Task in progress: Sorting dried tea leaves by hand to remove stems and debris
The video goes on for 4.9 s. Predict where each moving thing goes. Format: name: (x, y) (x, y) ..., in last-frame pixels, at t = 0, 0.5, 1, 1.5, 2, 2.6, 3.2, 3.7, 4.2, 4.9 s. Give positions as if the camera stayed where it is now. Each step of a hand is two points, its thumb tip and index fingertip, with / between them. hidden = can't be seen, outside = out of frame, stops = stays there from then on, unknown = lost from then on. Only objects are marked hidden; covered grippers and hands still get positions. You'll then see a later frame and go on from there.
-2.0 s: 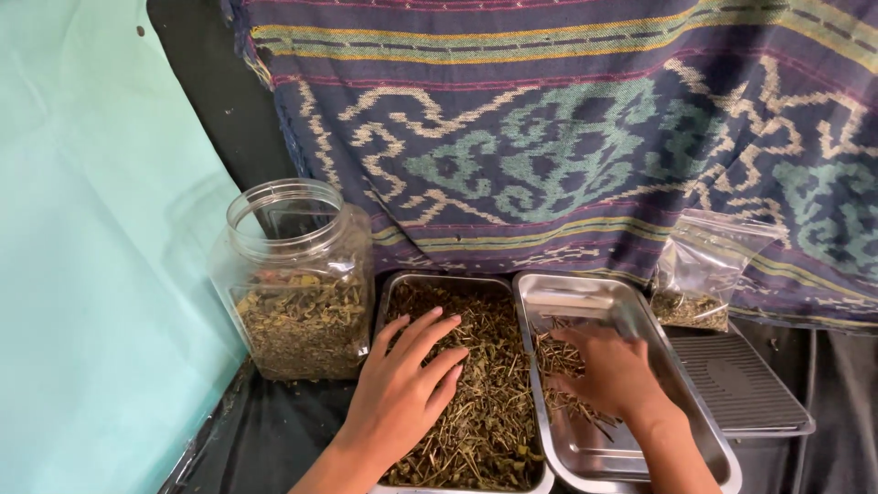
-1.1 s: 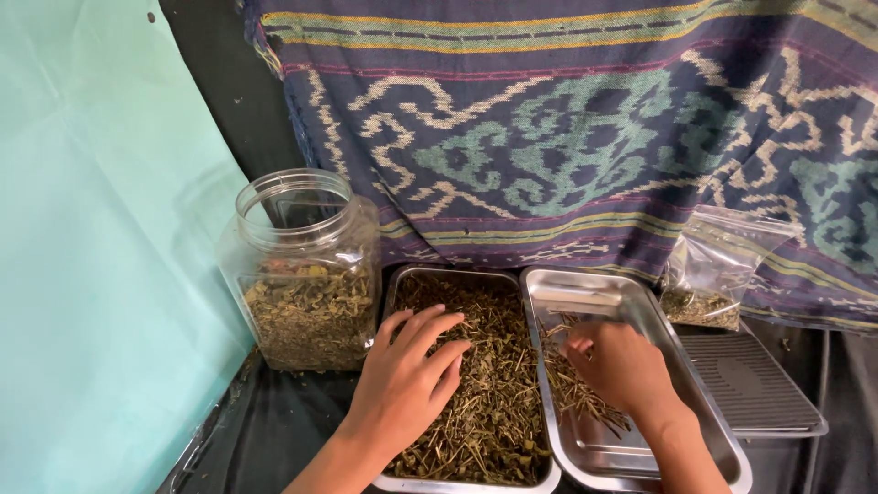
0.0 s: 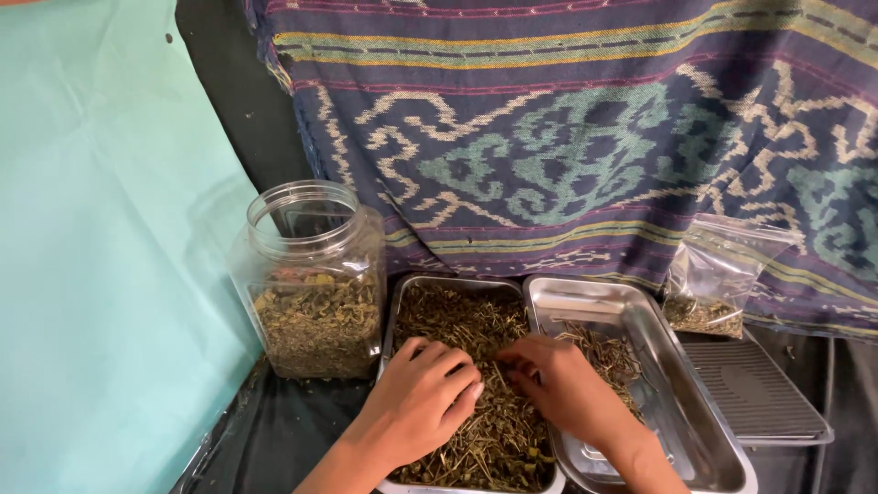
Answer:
thin pale tea stem: hidden (474, 362) (481, 367) (562, 328) hidden hidden hidden hidden hidden hidden
small dried tea leaf: hidden hidden hidden hidden hidden hidden hidden (487, 354) (478, 350) (309, 202)
left hand: (480, 385)/(476, 383) (468, 370)/(470, 358) (474, 372)/(471, 371) (462, 365)/(459, 370) (467, 371)/(462, 375) (468, 372)/(467, 369) (468, 372)/(467, 373) (484, 377)/(482, 349) (472, 359)/(472, 345) (298, 207)/(301, 209)
right hand: (517, 380)/(497, 356) (496, 376)/(478, 359) (492, 373)/(488, 363) (570, 333)/(568, 335) (499, 370)/(492, 349) (486, 373)/(481, 358) (493, 372)/(488, 357) (493, 361)/(489, 354) (504, 350)/(492, 348) (512, 340)/(500, 345)

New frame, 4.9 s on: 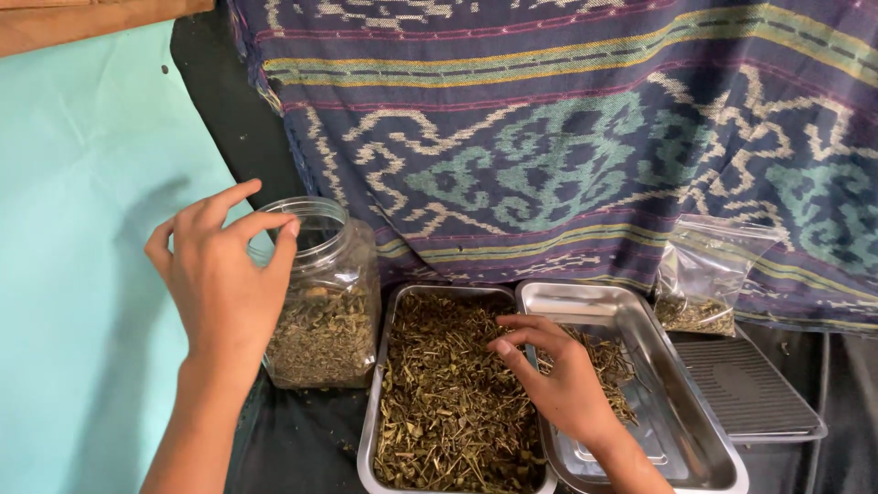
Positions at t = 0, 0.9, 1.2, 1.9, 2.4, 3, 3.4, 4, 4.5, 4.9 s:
thin brown tea stem: hidden hidden hidden hidden (480, 380) (469, 372) (469, 378) (472, 376) (551, 343) hidden
left hand: (287, 225)/(290, 227) (393, 301)/(391, 277) (487, 420)/(423, 363) (456, 376)/(455, 356) (461, 378)/(464, 364) (462, 380)/(459, 381) (467, 387)/(462, 386) (467, 386)/(464, 382) (455, 377)/(455, 371) (454, 375)/(453, 372)
right hand: (499, 345)/(488, 350) (496, 351)/(487, 352) (496, 353)/(487, 353) (495, 353)/(491, 349) (488, 386)/(484, 381) (482, 378)/(480, 373) (476, 385)/(476, 382) (481, 382)/(481, 376) (558, 354)/(551, 356) (532, 360)/(540, 367)

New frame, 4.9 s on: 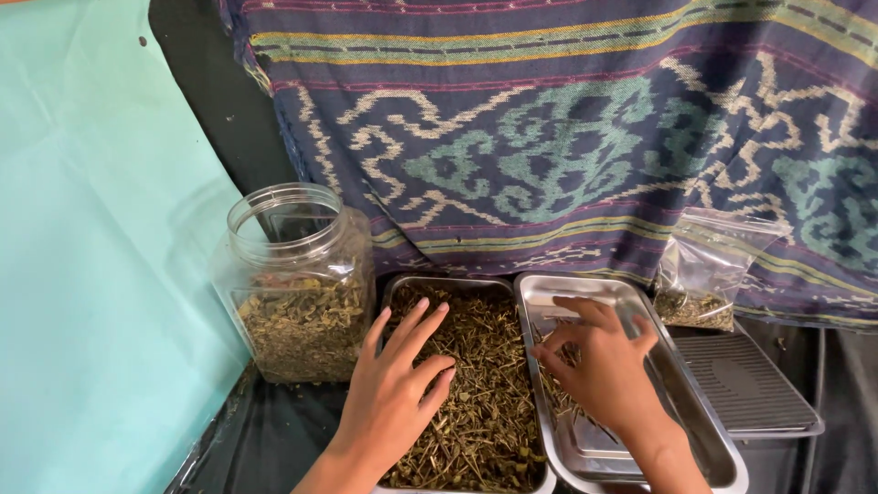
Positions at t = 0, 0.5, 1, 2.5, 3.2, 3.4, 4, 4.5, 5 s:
small dried tea leaf: hidden hidden hidden (509, 362) (480, 381) (422, 327) hidden hidden hidden
left hand: (453, 372)/(453, 368) (461, 379)/(460, 371) (467, 386)/(464, 385) (461, 378)/(456, 380) (478, 388)/(473, 384) (423, 332)/(420, 324) (417, 314)/(422, 303) (455, 383)/(432, 370) (451, 367)/(453, 363)
right hand: (534, 356)/(541, 363) (501, 384)/(504, 393) (480, 398)/(480, 392) (512, 364)/(508, 367) (485, 378)/(480, 385) (493, 364)/(489, 363) (501, 361)/(496, 359) stops

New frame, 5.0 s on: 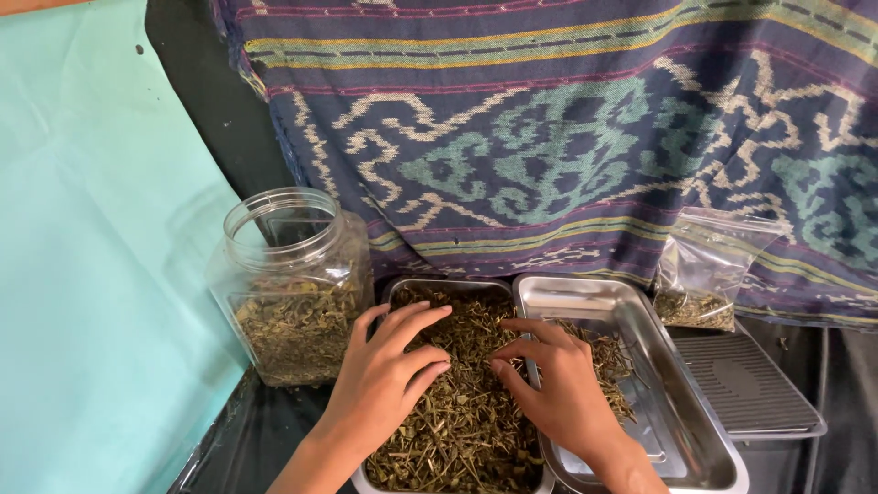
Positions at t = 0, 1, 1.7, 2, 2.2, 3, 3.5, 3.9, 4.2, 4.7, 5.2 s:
small dried tea leaf: hidden (466, 360) (305, 211) (281, 212) hidden hidden hidden hidden hidden hidden hidden
left hand: (446, 368)/(448, 363) (459, 359)/(460, 358) (300, 215)/(296, 215) (274, 218)/(277, 227) (331, 241)/(334, 250) (424, 396)/(413, 398) (454, 392)/(445, 390) (438, 385)/(427, 381) (436, 412)/(415, 404) (442, 432)/(425, 419) (457, 405)/(448, 398)
right hand: (495, 363)/(493, 360) (479, 366)/(472, 368) (493, 358)/(486, 348) (478, 375)/(473, 362) (463, 394)/(458, 370) (463, 389)/(471, 380) (452, 394)/(456, 383) (469, 378)/(470, 375) (467, 383)/(471, 380) (468, 383)/(466, 381) (458, 389)/(460, 384)

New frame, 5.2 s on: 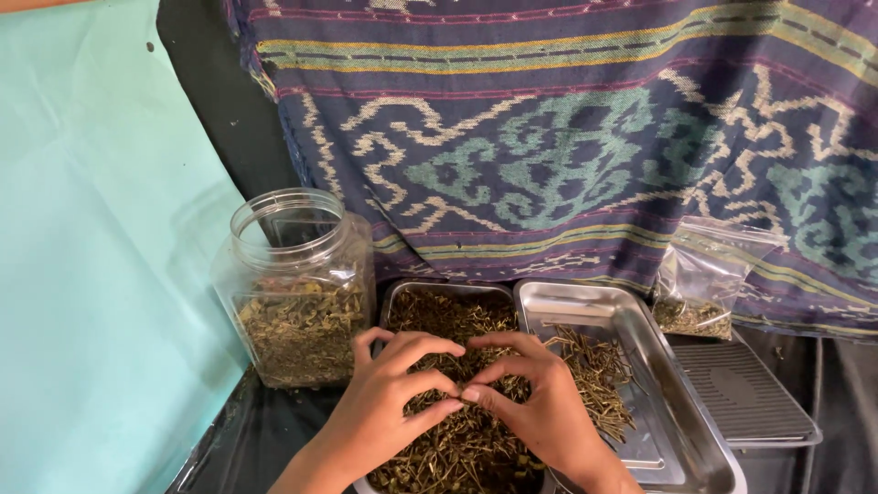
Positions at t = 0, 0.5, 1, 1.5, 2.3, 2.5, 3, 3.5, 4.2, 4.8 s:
small dried tea leaf: (461, 397) (473, 399) (363, 275) (283, 219) hidden hidden hidden hidden hidden hidden
left hand: (462, 408)/(453, 401) (474, 407)/(468, 397) (358, 270)/(352, 278) (278, 223)/(281, 237) (479, 454)/(443, 349) (467, 407)/(450, 338) (493, 433)/(480, 315) (502, 427)/(494, 351) (456, 353)/(459, 338) (454, 397)/(449, 387)
right hand: (464, 392)/(466, 387) (471, 392)/(472, 401) (497, 352)/(488, 371) (499, 350)/(482, 365) (484, 374)/(478, 362) (485, 374)/(481, 363) (493, 369)/(488, 355) (501, 359)/(496, 346) (500, 367)/(494, 355) (481, 382)/(479, 366)

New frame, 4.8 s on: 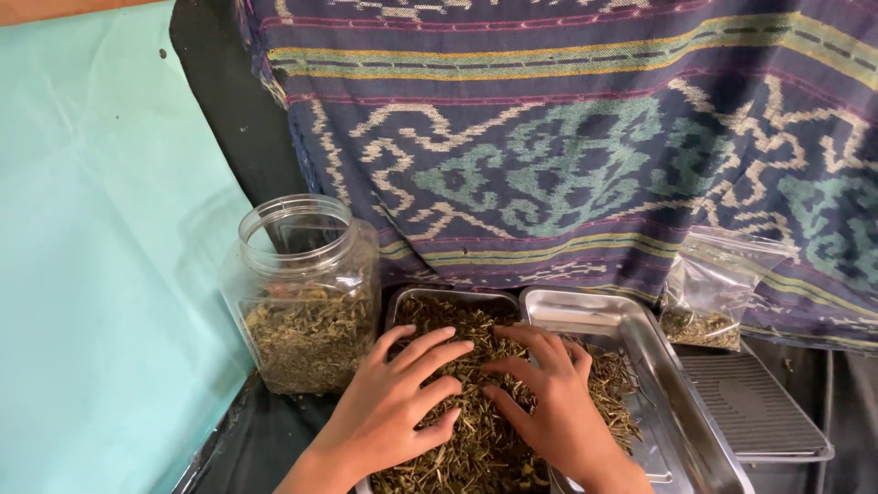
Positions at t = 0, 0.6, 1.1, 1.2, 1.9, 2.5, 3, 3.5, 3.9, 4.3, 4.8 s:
thin brown tea stem: hidden (466, 400) (516, 350) (540, 340) hidden hidden hidden hidden hidden hidden hidden
thin pale tea stem: hidden hidden hidden hidden hidden (517, 361) (485, 376) (540, 341) (572, 338) hidden hidden
left hand: (459, 406)/(453, 395) (453, 391)/(453, 386) (453, 386)/(451, 386) (453, 387)/(451, 387) (460, 391)/(454, 395) (464, 393)/(456, 402) (484, 405)/(473, 373) (460, 382)/(457, 384) (453, 381)/(453, 384) (448, 373)/(445, 378) (448, 373)/(444, 379)
right hand: (486, 391)/(484, 374) (472, 405)/(474, 398) (524, 356)/(520, 351) (543, 348)/(546, 352) (512, 369)/(509, 342) (523, 362)/(517, 363) (494, 373)/(487, 373) (546, 347)/(542, 342) (584, 351)/(575, 347) (533, 365)/(539, 361) (515, 356)/(511, 347)

